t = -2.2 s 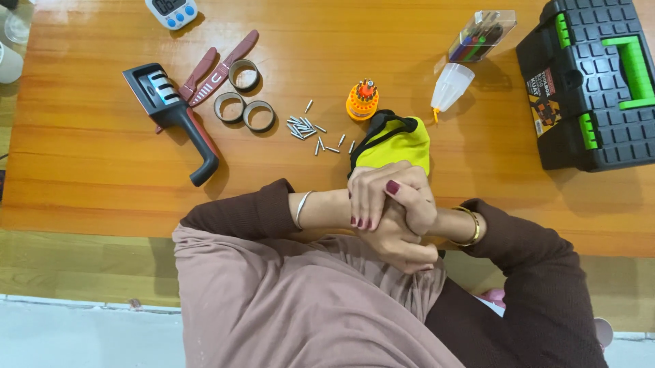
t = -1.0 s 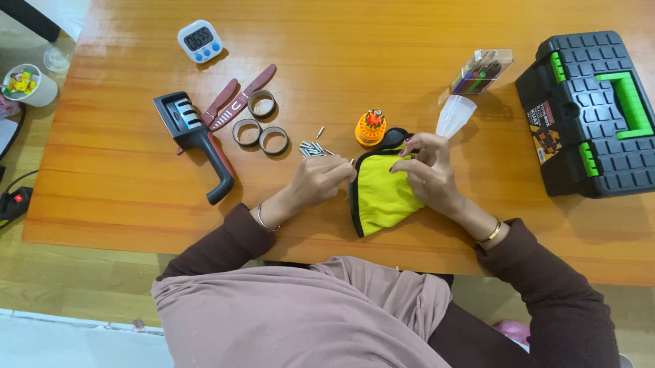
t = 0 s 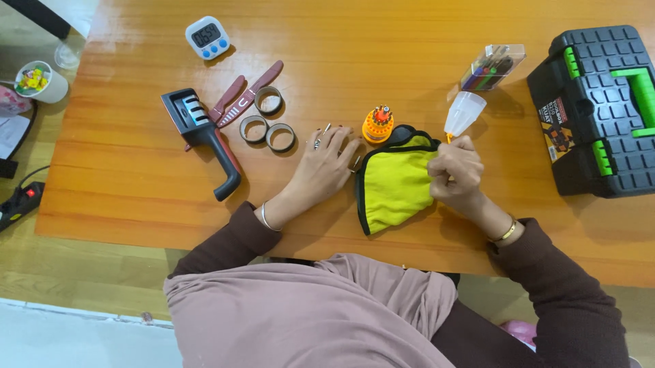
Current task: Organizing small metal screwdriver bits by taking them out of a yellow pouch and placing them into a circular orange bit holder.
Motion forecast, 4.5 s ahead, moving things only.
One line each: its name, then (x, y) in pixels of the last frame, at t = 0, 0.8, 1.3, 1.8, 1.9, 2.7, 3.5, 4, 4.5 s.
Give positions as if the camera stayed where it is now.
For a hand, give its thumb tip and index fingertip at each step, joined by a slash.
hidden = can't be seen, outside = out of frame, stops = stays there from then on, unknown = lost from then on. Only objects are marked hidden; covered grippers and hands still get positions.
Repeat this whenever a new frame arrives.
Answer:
small metal screwdriver bit: hidden hidden (360, 161) (364, 158) hidden hidden hidden hidden (340, 121)
left hand: (345, 166)/(355, 140) (354, 158)/(350, 153) (370, 180)/(367, 159) (370, 173)/(365, 152) (368, 167)/(361, 147) (370, 173)/(367, 152) (371, 174)/(367, 151) (371, 177)/(368, 156) (335, 129)/(322, 115)
right hand: (443, 170)/(437, 174) (393, 180)/(397, 165) (383, 190)/(388, 162) (395, 182)/(394, 171) stops

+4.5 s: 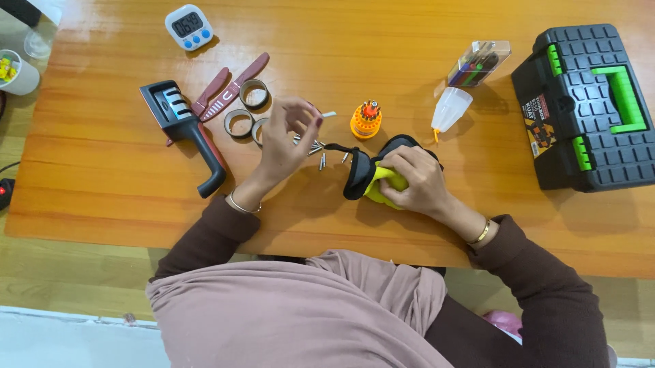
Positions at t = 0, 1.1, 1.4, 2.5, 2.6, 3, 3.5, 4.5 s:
small metal screwdriver bit: (327, 114) (356, 111) (356, 112) hidden hidden hidden hidden hidden
left hand: (322, 122)/(310, 109) (353, 111)/(342, 100) (354, 113)/(348, 107) (329, 168)/(328, 140) (329, 165)/(326, 145) (329, 153)/(328, 149) (344, 154)/(342, 146) (364, 166)/(365, 153)

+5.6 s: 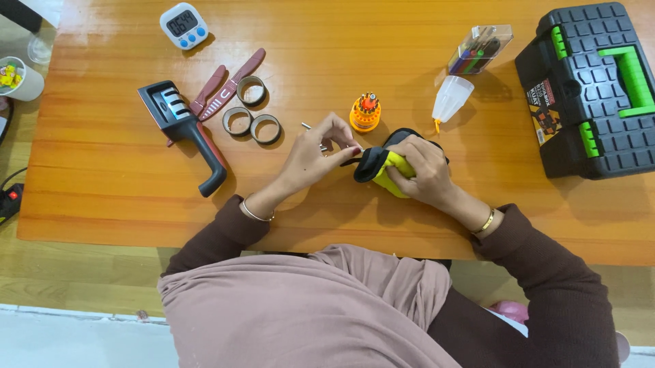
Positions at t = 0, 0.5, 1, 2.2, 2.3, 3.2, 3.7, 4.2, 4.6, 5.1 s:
yellow cloth with black edging: (391, 165) (384, 168) (382, 167) (380, 167) (379, 166) (378, 167) (382, 168) (383, 168) (390, 159) (384, 164)
small metal screwdriver bit: (361, 150) (366, 156) (364, 156) (349, 110) (349, 109) hidden hidden hidden hidden hidden
left hand: (356, 148)/(348, 139) (363, 160)/(351, 151) (363, 160)/(347, 154) (344, 112)/(338, 109) (344, 112)/(338, 108) (343, 121)/(341, 103) (323, 152)/(326, 133) (329, 150)/(335, 142) (350, 148)/(344, 143) (354, 163)/(361, 155)
right hand: (387, 162)/(391, 151) (379, 169)/(381, 157) (378, 170)/(380, 156) (375, 169)/(376, 156) (374, 168)/(375, 155) (374, 168)/(376, 154) (375, 170)/(375, 157) (374, 170)/(375, 157) (384, 160)/(389, 147) (377, 166)/(379, 154)

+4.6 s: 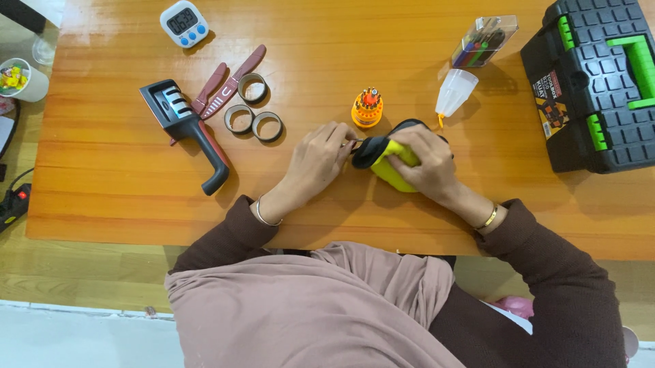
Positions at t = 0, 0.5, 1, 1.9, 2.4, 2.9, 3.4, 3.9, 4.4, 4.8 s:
small metal screwdriver bit: (356, 141) (364, 147) (372, 152) (359, 127) (350, 111) (359, 108) hidden hidden hidden hidden
left hand: (353, 144)/(347, 139) (358, 159)/(364, 151) (363, 154)/(362, 157) (361, 158)/(363, 158) (343, 114)/(342, 108) (354, 113)/(355, 104) (352, 150)/(338, 120) (335, 152)/(339, 147) (338, 158)/(331, 143) (332, 152)/(333, 148)
right hand: (388, 156)/(392, 143) (381, 163)/(383, 150) (394, 152)/(398, 141) (378, 164)/(382, 151) stops

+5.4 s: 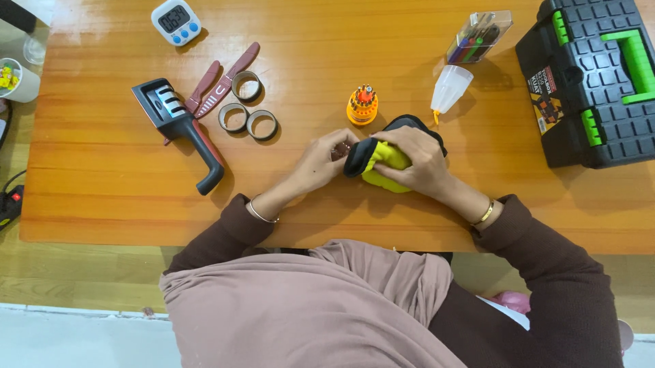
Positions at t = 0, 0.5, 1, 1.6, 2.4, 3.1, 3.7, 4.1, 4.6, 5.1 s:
small metal screwdriver bit: hidden hidden hidden hidden (343, 107) (329, 112) (349, 105) (356, 110) stops
left hand: (355, 151)/(357, 143) (360, 158)/(363, 153) (361, 160)/(361, 158) (359, 158)/(360, 155) (337, 109)/(344, 95) (323, 110)/(335, 101) (334, 106)/(336, 96) (351, 116)/(352, 107) (350, 114)/(350, 107) (346, 121)/(349, 106)
right hand: (378, 159)/(380, 135) (378, 165)/(378, 148) (379, 167)/(378, 151) stops

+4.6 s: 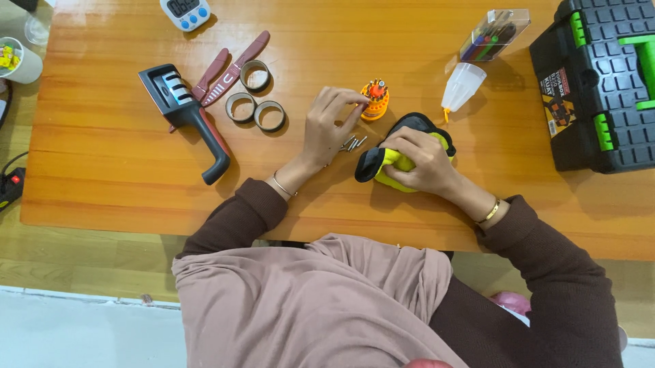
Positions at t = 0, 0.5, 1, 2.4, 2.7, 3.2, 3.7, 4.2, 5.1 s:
yellow cloth with black edging: (396, 155) (397, 154) (390, 179) (386, 184) (386, 183) (385, 183) (384, 183) (385, 183) (391, 174)
small metal screwdriver bit: (367, 103) (366, 101) (383, 131) (367, 98) (369, 102) (369, 100) (369, 103) (370, 102) hidden
left hand: (362, 107)/(363, 100) (357, 114)/(362, 99) (356, 120)/(358, 109) (361, 102)/(360, 96) (365, 109)/(364, 100) (364, 106)/(362, 98) (366, 106)/(364, 100) (366, 104)/(365, 101) (343, 153)/(348, 142)
right hand: (385, 162)/(383, 147) (385, 162)/(385, 147) (374, 199)/(372, 183) (374, 210)/(364, 194) (373, 211)/(365, 193) (373, 209)/(364, 192) (373, 209)/(364, 193) (373, 209)/(364, 192) (379, 197)/(372, 180)

